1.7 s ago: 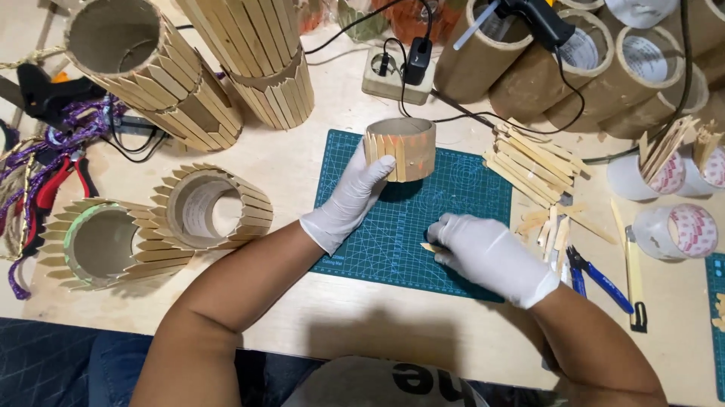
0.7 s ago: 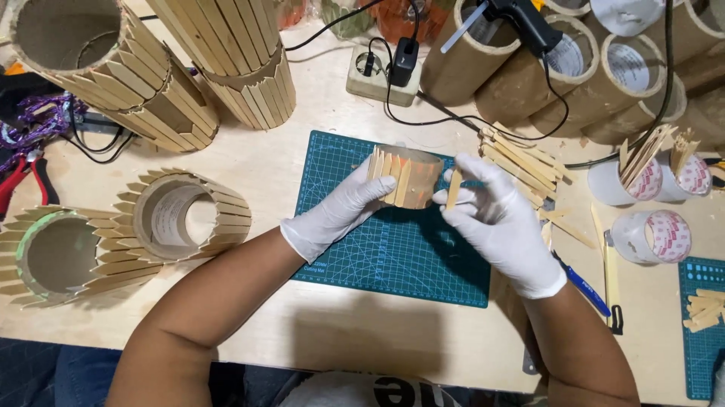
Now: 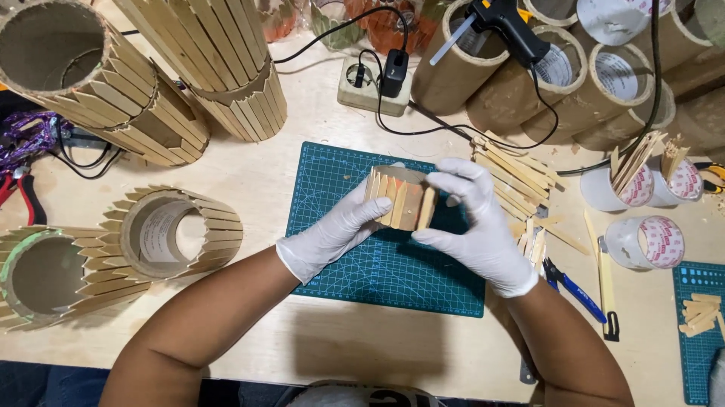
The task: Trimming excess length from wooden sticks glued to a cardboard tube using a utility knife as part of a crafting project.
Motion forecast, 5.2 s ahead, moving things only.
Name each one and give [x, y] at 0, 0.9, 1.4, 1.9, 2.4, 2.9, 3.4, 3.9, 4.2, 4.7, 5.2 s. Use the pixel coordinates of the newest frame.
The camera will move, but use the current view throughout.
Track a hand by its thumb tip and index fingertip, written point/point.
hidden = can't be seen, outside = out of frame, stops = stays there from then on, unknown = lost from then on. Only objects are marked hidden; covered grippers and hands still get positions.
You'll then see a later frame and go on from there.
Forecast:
short pointed wooden stick: [425, 210] [413, 208] [412, 210] [412, 211] [413, 211] [413, 211] [414, 213] [415, 212] [414, 210] [412, 211] [401, 209]
left hand: [396, 198]/[398, 162] [401, 202]/[398, 161] [401, 203]/[396, 158] [406, 204]/[404, 158] [403, 204]/[400, 161] [399, 203]/[397, 161] [402, 205]/[398, 161] [404, 208]/[398, 161] [402, 206]/[398, 163] [397, 214]/[390, 153] [395, 221]/[393, 156]
right hand: [411, 239]/[431, 172] [399, 238]/[419, 175] [398, 236]/[418, 181] [395, 236]/[416, 182] [400, 236]/[420, 181] [398, 237]/[420, 179] [398, 236]/[420, 180] [407, 227]/[422, 180] [406, 224]/[421, 177] [409, 229]/[426, 180] [489, 81]/[495, 44]

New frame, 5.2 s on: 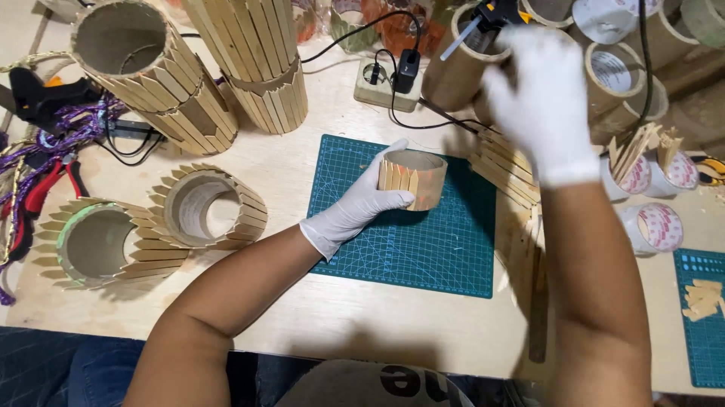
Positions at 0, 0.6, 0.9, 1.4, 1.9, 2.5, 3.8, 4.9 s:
short cardboard tube with glued sticks: [412, 180] [414, 179] [413, 177] [407, 170] [406, 169] [407, 168] [409, 172] [344, 302]
black hot glue gun: [502, 14] [524, 0] [511, 115] [472, 187] [471, 190] [469, 193] [511, 38] [524, 43]
left hand: [408, 196]/[405, 143] [410, 196]/[407, 143] [409, 192]/[402, 141] [411, 187]/[398, 137] [410, 184]/[397, 135] [411, 183]/[400, 133] [407, 188]/[404, 136] [318, 309]/[366, 267]
right hand: [492, 70]/[497, 37] [530, 26]/outside [484, 158]/[495, 114] [451, 211]/[449, 194] [445, 210]/[447, 217] [457, 193]/[457, 189] [513, 50]/[556, 24] [608, 271]/[617, 251]

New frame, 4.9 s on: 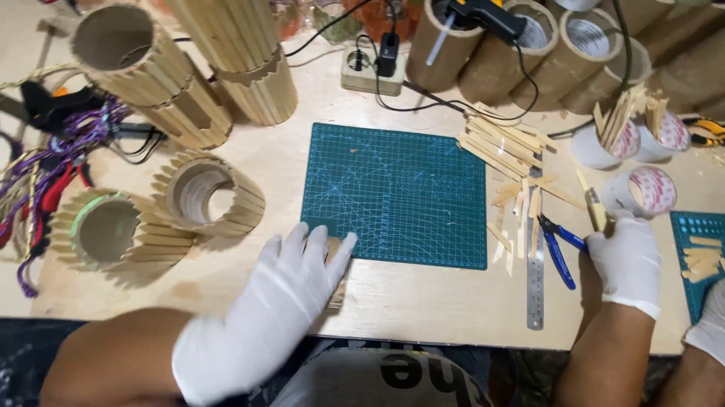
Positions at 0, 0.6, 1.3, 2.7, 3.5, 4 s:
short cardboard tube with glued sticks: [334, 269] [408, 166] [398, 169] stops
cream and black utility knife: [598, 216] [484, 180] [432, 199] [445, 190] [443, 195] [444, 185]
left hand: [311, 278]/[353, 235] [404, 170]/[401, 134] [393, 178]/[392, 138] [395, 174]/[389, 135] [392, 174]/[389, 135] [400, 182]/[391, 136]
right hand: [601, 236]/[610, 216] [477, 202]/[478, 153] [447, 215]/[423, 177] [461, 204]/[442, 179] [458, 197]/[438, 180] [471, 192]/[445, 169]

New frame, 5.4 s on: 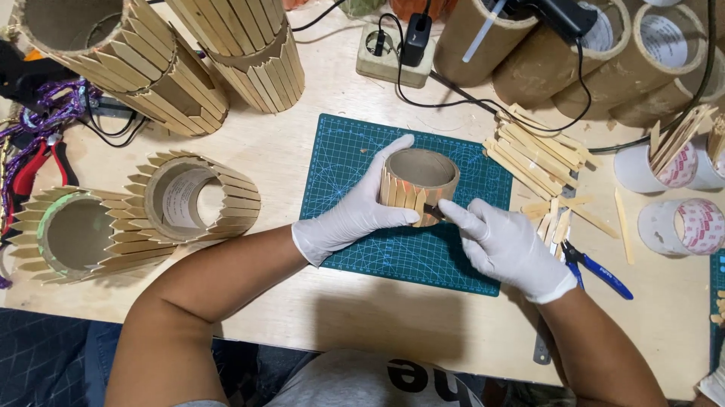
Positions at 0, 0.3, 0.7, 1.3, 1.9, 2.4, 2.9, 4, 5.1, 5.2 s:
short cardboard tube with glued sticks: [419, 187] [420, 188] [421, 189] [410, 174] [408, 175] [420, 191] [419, 198] [416, 174] [407, 164] [406, 163]
short pointed wooden stick: [419, 206] [420, 207] [423, 208] [404, 182] [400, 183] [420, 218] [410, 232] [417, 188] [406, 173] [405, 172]
cream and black utility knife: [442, 215] [446, 220] [442, 222] [493, 236] [474, 252] [490, 222] [514, 232] [457, 220] [451, 217] [450, 216]
left hand: [422, 227]/[409, 142] [423, 230]/[409, 142] [424, 232]/[412, 145] [406, 193]/[401, 133] [394, 193]/[405, 134] [419, 239]/[410, 140] [411, 252]/[416, 142] [420, 201]/[409, 138] [414, 180]/[399, 129] [413, 180]/[398, 129]
right hand: [469, 234]/[442, 202] [475, 235]/[440, 209] [473, 238]/[437, 207] [505, 255]/[451, 213] [492, 261]/[503, 272] [450, 238]/[461, 208] [467, 226]/[473, 226] [477, 236]/[452, 198] [458, 230]/[446, 200] [458, 230]/[445, 199]

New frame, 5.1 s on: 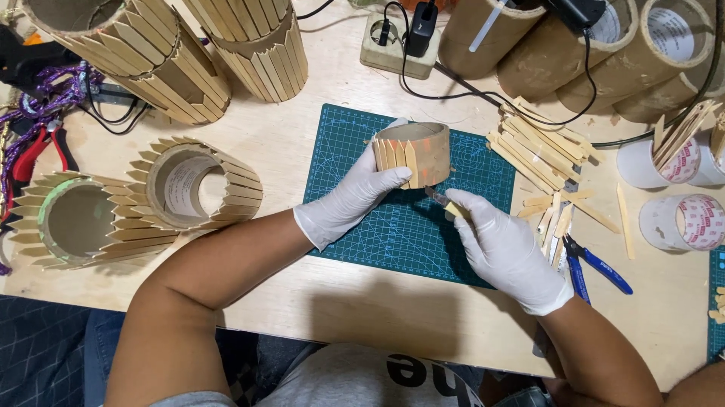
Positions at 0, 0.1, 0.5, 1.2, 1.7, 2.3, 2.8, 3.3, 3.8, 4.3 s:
short cardboard tube with glued sticks: [412, 155] [412, 154] [415, 157] [424, 170] [417, 163] [417, 163] [421, 165] [421, 166] [409, 156] [410, 156]
short pointed wooden stick: [411, 164] [411, 163] [413, 167] [421, 182] [417, 175] [418, 175] [419, 178] [421, 181] [406, 162] [414, 174]
left hand: [419, 172]/[404, 120] [419, 171]/[404, 120] [420, 176]/[406, 124] [426, 195]/[417, 135] [424, 184]/[411, 129] [424, 188]/[411, 129] [426, 189]/[414, 130] [424, 191]/[414, 132] [414, 166]/[405, 127] [424, 181]/[407, 119]
right hand: [462, 223]/[451, 192] [463, 222]/[450, 191] [468, 220]/[451, 193] [471, 229]/[448, 199] [466, 217]/[437, 187] [458, 217]/[435, 189] [466, 220]/[438, 186] [475, 227]/[445, 194] [459, 208]/[444, 168] [458, 205]/[445, 173]

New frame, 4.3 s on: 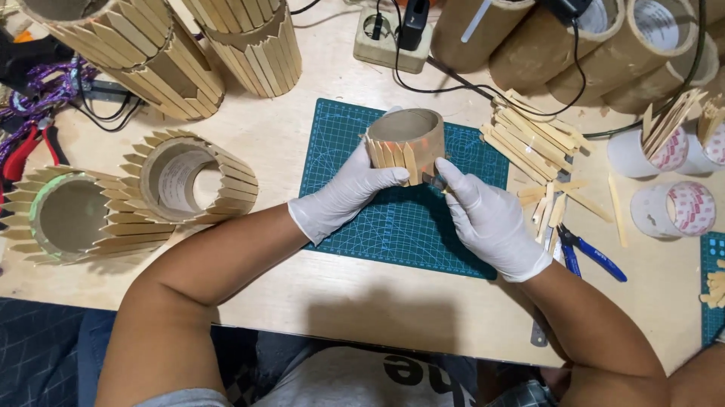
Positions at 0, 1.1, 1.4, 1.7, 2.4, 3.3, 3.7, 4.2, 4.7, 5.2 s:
short cardboard tube with glued sticks: [406, 146] [404, 139] [407, 145] [407, 146] [407, 146] [415, 158] [418, 166] stops
short pointed wooden stick: [410, 164] [410, 153] [412, 157] [414, 158] [412, 157] [414, 170] [417, 178] stops
cream and black utility knife: [443, 189] [438, 178] [446, 184] [444, 183] [442, 181] [451, 191] [461, 197] stops
left hand: [420, 170]/[402, 109] [420, 167]/[408, 116] [422, 171]/[412, 117] [420, 174]/[411, 119] [420, 173]/[411, 120] [423, 185]/[424, 133] [419, 196]/[421, 138] stops
right hand: [455, 195]/[441, 162] [450, 184]/[436, 152] [452, 187]/[438, 151] [453, 189]/[438, 153] [451, 186]/[436, 157] [457, 198]/[440, 157] [458, 208]/[457, 148] [459, 208]/[454, 146] [456, 208]/[452, 146] [458, 215]/[458, 149]

